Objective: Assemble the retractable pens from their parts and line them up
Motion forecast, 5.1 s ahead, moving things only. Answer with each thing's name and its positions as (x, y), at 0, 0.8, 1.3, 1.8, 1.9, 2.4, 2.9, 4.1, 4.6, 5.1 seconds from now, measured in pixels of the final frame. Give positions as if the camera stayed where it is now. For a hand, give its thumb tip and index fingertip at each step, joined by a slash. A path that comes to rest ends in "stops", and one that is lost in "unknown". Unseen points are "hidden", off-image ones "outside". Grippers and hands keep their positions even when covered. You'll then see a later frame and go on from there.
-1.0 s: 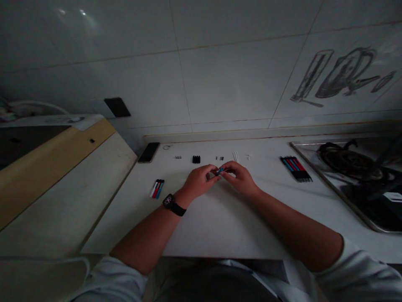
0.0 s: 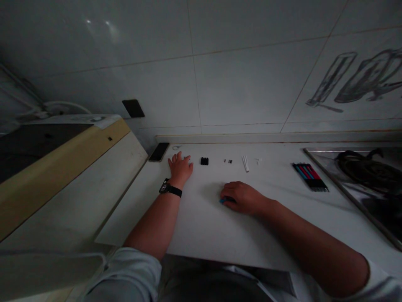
black pen grip section: (207, 161) (207, 161) (212, 162) (223, 165) (224, 166) (226, 167) (225, 167) stops
silver pen tip: hidden hidden hidden (210, 163) (216, 165) (218, 167) stops
left hand: (191, 164)/(190, 157) (201, 162)/(202, 161) (200, 160)/(201, 159) (209, 164)/(210, 163) (214, 167)/(215, 165) (215, 169)/(216, 168) (217, 171)/(216, 169) stops
right hand: (225, 202)/(222, 202) (218, 165)/(211, 161) (215, 162)/(212, 162) (225, 168)/(222, 165) (226, 169)/(223, 166) (228, 171)/(224, 169) stops

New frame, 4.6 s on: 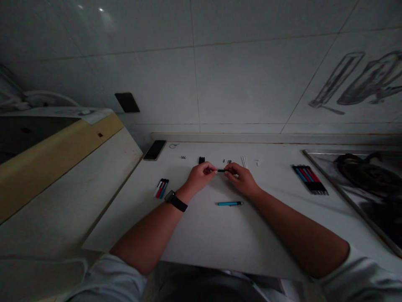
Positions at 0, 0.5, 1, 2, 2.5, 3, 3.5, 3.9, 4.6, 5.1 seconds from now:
small pen spring: hidden hidden hidden (231, 161) (231, 162) (232, 164) (227, 166) (225, 168) hidden hidden
right hand: (226, 173)/(225, 171) (226, 173)/(225, 171) (225, 174)/(225, 170) (236, 166)/(232, 159) (237, 166)/(232, 163) (237, 167)/(232, 165) (229, 167)/(225, 167) (226, 168)/(226, 168) (230, 162)/(227, 156) (251, 165)/(247, 165)

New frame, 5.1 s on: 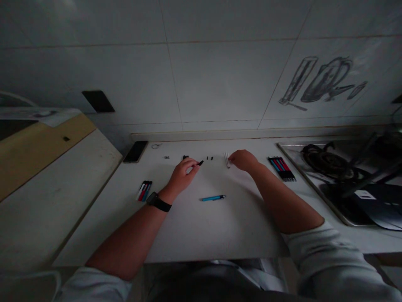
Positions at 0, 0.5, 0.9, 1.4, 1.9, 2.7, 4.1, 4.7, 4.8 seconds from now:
blue pen barrel with black clicker: (213, 198) (213, 198) (213, 198) (213, 198) (213, 198) (213, 198) (219, 156) (218, 158) (216, 159)
black pen grip section: (200, 164) (200, 164) (198, 165) (200, 167) (200, 168) (196, 164) (192, 162) (193, 163) (195, 164)
white ink refill: (229, 160) (232, 174) (215, 168) (210, 166) (208, 168) (202, 163) hidden hidden hidden
right hand: (233, 160)/(229, 160) (235, 170)/(233, 171) (218, 169)/(215, 170) (215, 165)/(211, 166) (209, 169)/(204, 162) (211, 159)/(211, 156) (220, 157)/(219, 157) (219, 158)/(219, 158) (218, 159)/(217, 159)

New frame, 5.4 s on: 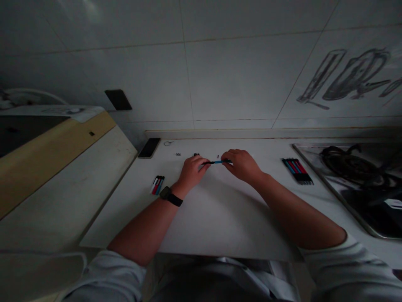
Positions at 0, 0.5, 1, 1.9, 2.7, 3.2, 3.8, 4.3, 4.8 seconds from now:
blue pen barrel with black clicker: (221, 162) (220, 162) (219, 164) (220, 166) (220, 167) (220, 168) (219, 167) (219, 155) (230, 153)
black pen grip section: (207, 163) (210, 164) (209, 164) (210, 166) (210, 167) (210, 168) (209, 167) (207, 160) (230, 168)
right hand: (224, 162)/(223, 162) (224, 162)/(221, 162) (224, 165)/(221, 165) (224, 165)/(221, 166) (223, 167)/(220, 167) (222, 167)/(220, 167) (222, 168)/(220, 168) (225, 156)/(225, 154) (230, 147)/(231, 141)

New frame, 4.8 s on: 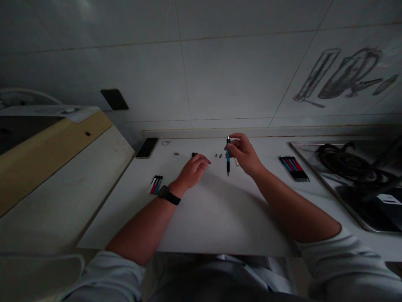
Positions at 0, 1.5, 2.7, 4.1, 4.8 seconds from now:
blue pen barrel with black clicker: (228, 152) (232, 154) (290, 157) (283, 165) (283, 165)
right hand: (227, 145)/(229, 139) (231, 145)/(231, 140) (287, 148)/(289, 143) (279, 160)/(277, 156) (276, 153)/(273, 148)

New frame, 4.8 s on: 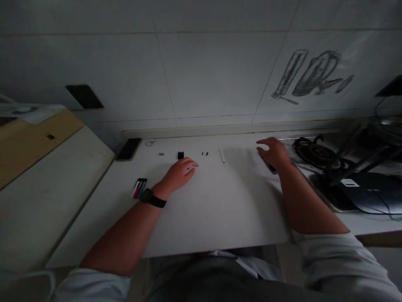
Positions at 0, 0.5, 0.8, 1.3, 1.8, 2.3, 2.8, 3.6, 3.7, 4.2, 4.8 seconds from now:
teal pen barrel with black clicker: (143, 188) (143, 188) (143, 188) (149, 184) (196, 172) (198, 161) (200, 170) (202, 170) (202, 170) (198, 165) (201, 169)
small white pen plunger: hidden hidden (234, 151) (234, 151) (234, 151) (234, 151) (236, 150) (237, 148) (237, 148) (222, 150) (210, 165)
left hand: (195, 169)/(199, 168) (154, 154)/(155, 152) (144, 179)/(143, 172) (153, 186)/(147, 184) (195, 174)/(197, 171) (200, 161)/(197, 162) (201, 172)/(200, 172) (205, 170)/(201, 171) (206, 170)/(201, 170) (202, 167)/(200, 165) (204, 171)/(202, 171)
right hand: (259, 148)/(256, 143) (214, 161)/(204, 156) (207, 173)/(199, 170) (207, 173)/(199, 170) (204, 175)/(199, 168) (206, 170)/(204, 167) (243, 148)/(241, 144) (238, 151)/(236, 148) (238, 151)/(237, 149) (225, 151)/(225, 151) (212, 167)/(209, 165)

